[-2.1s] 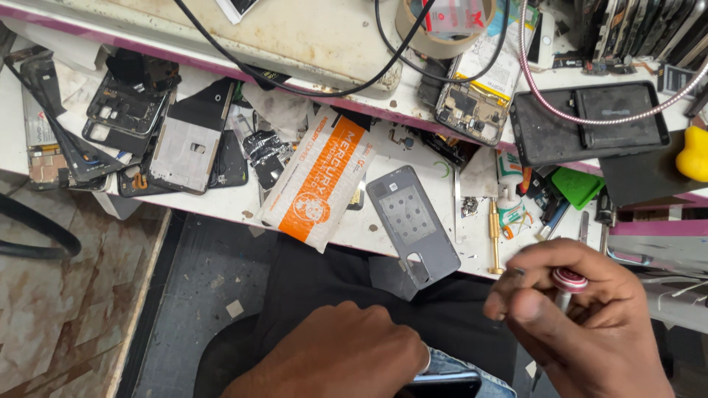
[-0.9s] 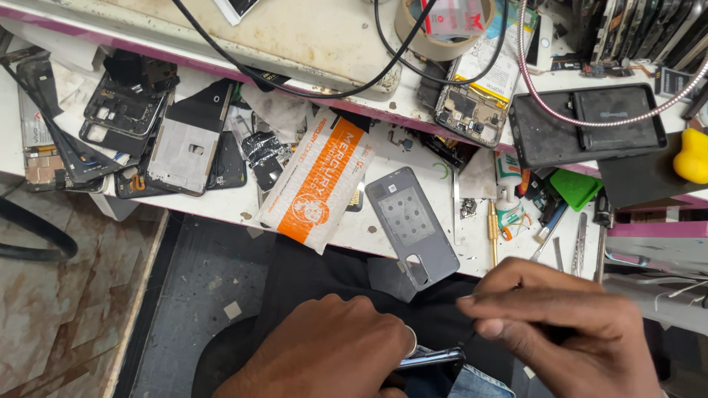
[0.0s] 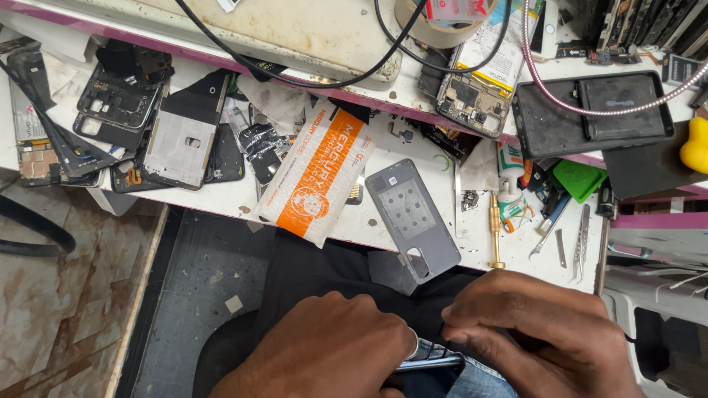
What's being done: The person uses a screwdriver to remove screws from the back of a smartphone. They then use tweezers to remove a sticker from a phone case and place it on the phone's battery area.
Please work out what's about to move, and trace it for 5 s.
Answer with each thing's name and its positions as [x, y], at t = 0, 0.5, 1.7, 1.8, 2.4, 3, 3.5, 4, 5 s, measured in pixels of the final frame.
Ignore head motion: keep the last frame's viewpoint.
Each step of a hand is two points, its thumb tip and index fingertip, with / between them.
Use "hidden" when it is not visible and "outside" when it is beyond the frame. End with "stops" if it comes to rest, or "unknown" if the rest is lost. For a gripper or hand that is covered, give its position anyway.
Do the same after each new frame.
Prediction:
smartphone with exposed battery: [426, 373] [417, 371] [417, 370] [417, 369] [421, 353] [420, 358] [409, 345] [328, 293] [361, 287]
phone back cover, blue outside and grey inside: [413, 220] [413, 220] [413, 220] [413, 220] [413, 220] [413, 220] [413, 220] [412, 213] [552, 248]
silver screwdriver with red cap: hidden [511, 348] [523, 345] [523, 346] hidden hidden hidden hidden [659, 247]
left hand: [392, 397]/[380, 357] outside/[386, 355] outside/[391, 357] outside/[390, 357] [413, 383]/[376, 355] [422, 386]/[371, 358] [406, 364]/[379, 335] [320, 251]/[334, 246] [301, 221]/[402, 212]
right hand: [456, 338]/[457, 321] [444, 368]/[452, 328] [446, 362]/[461, 344] [447, 364]/[456, 343] [434, 370]/[448, 328] [425, 364]/[444, 339] [453, 318]/[481, 305] [420, 237]/[459, 224] [580, 235]/[581, 243]

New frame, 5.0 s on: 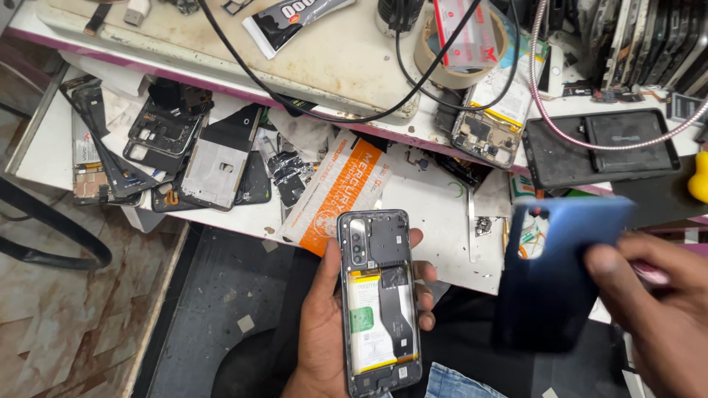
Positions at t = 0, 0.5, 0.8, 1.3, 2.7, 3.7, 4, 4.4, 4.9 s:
smartphone with exposed battery: [378, 304] [367, 310] [359, 308] [376, 305] [368, 305] [360, 303] [329, 298] [322, 299] [321, 293]
phone back cover, blue outside and grey inside: [556, 273] [434, 239] [426, 228] [426, 228] [460, 242] [431, 245] [389, 235] [378, 235] [375, 223]
silver screwdriver with red cap: [650, 273] [490, 220] [505, 213] [502, 212] [507, 239] stops
straight metal tweezers: [471, 224] [471, 224] [471, 224] [471, 224] [471, 224] [471, 224] [471, 224] [476, 200] [493, 250]
scrap of white tissue: [493, 196] [493, 196] [493, 196] [493, 196] [493, 196] [493, 196] [493, 196] [493, 196] [482, 213]
left hand: [325, 242]/[416, 236] [316, 259]/[404, 254] [308, 260]/[392, 251] [319, 258]/[408, 246] [305, 260]/[394, 241] [290, 257]/[392, 235] [256, 263]/[352, 232] [245, 267]/[327, 227] [239, 265]/[322, 218]
right hand: [583, 262]/[584, 269] [445, 212]/[457, 224] [491, 226]/[492, 200] [490, 219]/[506, 210] [512, 297]/[501, 272] [564, 278]/[530, 266] [501, 246]/[502, 233] [470, 217]/[484, 221] [500, 257]/[500, 259]

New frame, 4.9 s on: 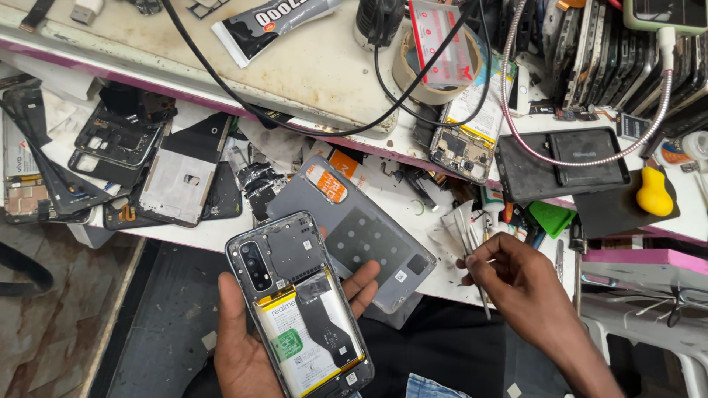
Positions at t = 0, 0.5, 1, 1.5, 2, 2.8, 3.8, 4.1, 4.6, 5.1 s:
smartphone with exposed battery: [300, 310] [300, 313] [303, 311] [308, 315] [321, 319] [399, 371] [379, 363] stops
phone back cover, blue outside and grey inside: [354, 234] [357, 241] [359, 240] [363, 245] [391, 250] [351, 303] [317, 293] [312, 290] stops
straight metal tweezers: [472, 260] [494, 230] [500, 259] [484, 267] [479, 273] [467, 286] [458, 330] [441, 337] [436, 333] [436, 329]
left hand: [211, 284]/[299, 231] [215, 286]/[300, 235] [221, 281]/[303, 234] [224, 284]/[309, 236] [239, 290]/[339, 252] [407, 319]/[382, 252] [384, 304]/[338, 235] [383, 305]/[336, 232] [386, 304]/[346, 236] [382, 300]/[340, 238]
right hand: [474, 261]/[474, 264] [496, 237]/[501, 229] [497, 267]/[491, 254] [495, 277]/[493, 267] [477, 278]/[465, 274] [455, 303]/[456, 293] [459, 340]/[448, 321] [458, 345]/[442, 318] [463, 349]/[440, 315] [458, 347]/[432, 316]

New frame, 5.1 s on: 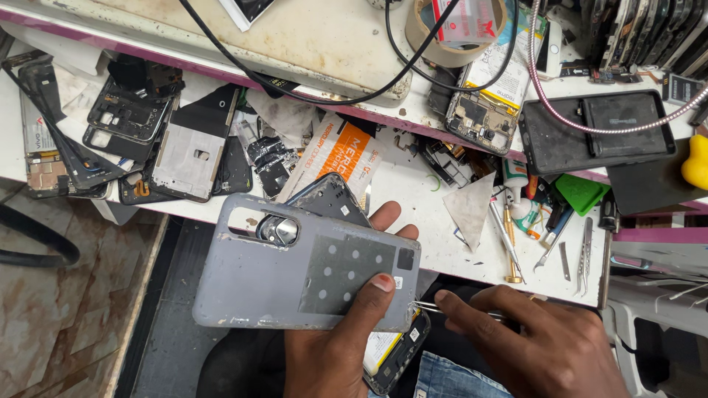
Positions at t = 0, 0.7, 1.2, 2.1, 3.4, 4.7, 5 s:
straight metal tweezers: [445, 310] [444, 307] [438, 308] [441, 313] [452, 323] stops
left hand: [388, 277]/[348, 214] [390, 281]/[350, 213] [391, 279]/[346, 213] [395, 283]/[352, 212] [393, 286]/[351, 207] [393, 280]/[352, 196] [393, 278]/[350, 198]
right hand: [472, 329]/[444, 297] [470, 327]/[456, 297] [468, 325]/[448, 300] [461, 332]/[457, 313] [463, 340]/[463, 313] [469, 331]/[467, 314] [473, 346]/[477, 316]

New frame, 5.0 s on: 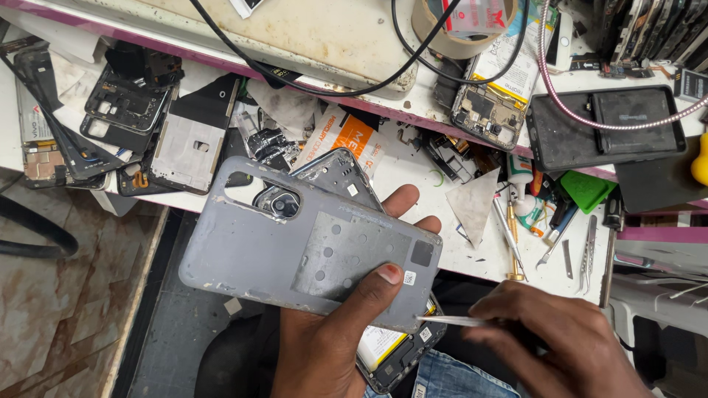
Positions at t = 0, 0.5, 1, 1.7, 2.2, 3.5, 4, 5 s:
smartphone with exposed battery: [387, 343] [387, 344] [387, 343] [389, 341] [387, 341] [393, 345] [398, 355] [375, 196]
phone back cover, blue outside and grey inside: [311, 247] [311, 245] [309, 243] [312, 242] [309, 241] [312, 249] [319, 258] [350, 267]
left hand: [398, 272]/[354, 190] [396, 273]/[356, 188] [397, 272]/[353, 185] [399, 268]/[359, 186] [394, 270]/[356, 185] [391, 271]/[364, 193] [400, 281]/[364, 196] [417, 293]/[392, 205]
right hand: [476, 342]/[482, 313] [482, 328]/[479, 312] [479, 338]/[484, 318] [474, 335]/[474, 318] [470, 331]/[470, 308] [472, 361]/[477, 332] [519, 312]/[509, 296] [538, 297]/[542, 295]

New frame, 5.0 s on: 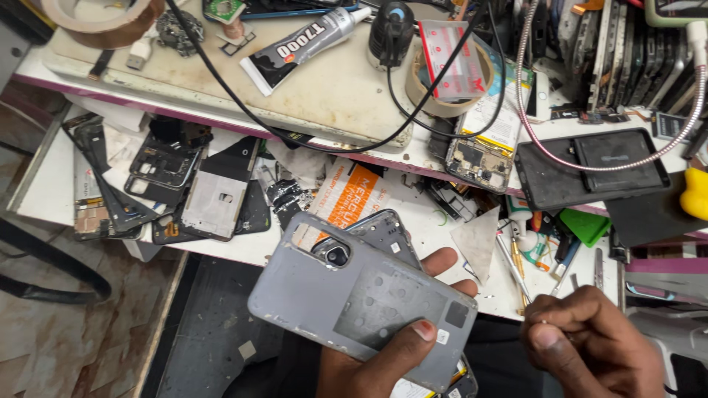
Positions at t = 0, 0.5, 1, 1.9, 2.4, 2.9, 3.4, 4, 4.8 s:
smartphone with exposed battery: [382, 238] [392, 236] [388, 232] [385, 242] [387, 240] [379, 239] [384, 245] [367, 246] [367, 249]
phone back cover, blue outside and grey inside: [363, 302] [375, 297] [372, 291] [358, 299] [357, 295] [350, 293] [351, 309] [337, 309] [335, 311]
straight metal tweezers: hidden hidden hidden hidden [505, 315] [485, 322] [479, 321] [487, 311] [481, 314]
left hand: [423, 324]/[397, 245] [429, 323]/[405, 241] [427, 318]/[407, 241] [418, 307]/[394, 246] [419, 313]/[399, 249] [414, 309]/[396, 247] [423, 310]/[398, 250] [412, 315]/[382, 255] [411, 313]/[382, 255]
right hand: [544, 327]/[547, 324] [554, 316]/[562, 317] [546, 317]/[548, 316] [517, 313]/[514, 287] [509, 332]/[502, 308] [503, 339]/[488, 313] [494, 344]/[481, 316] [503, 330]/[494, 305] [496, 328]/[484, 313]

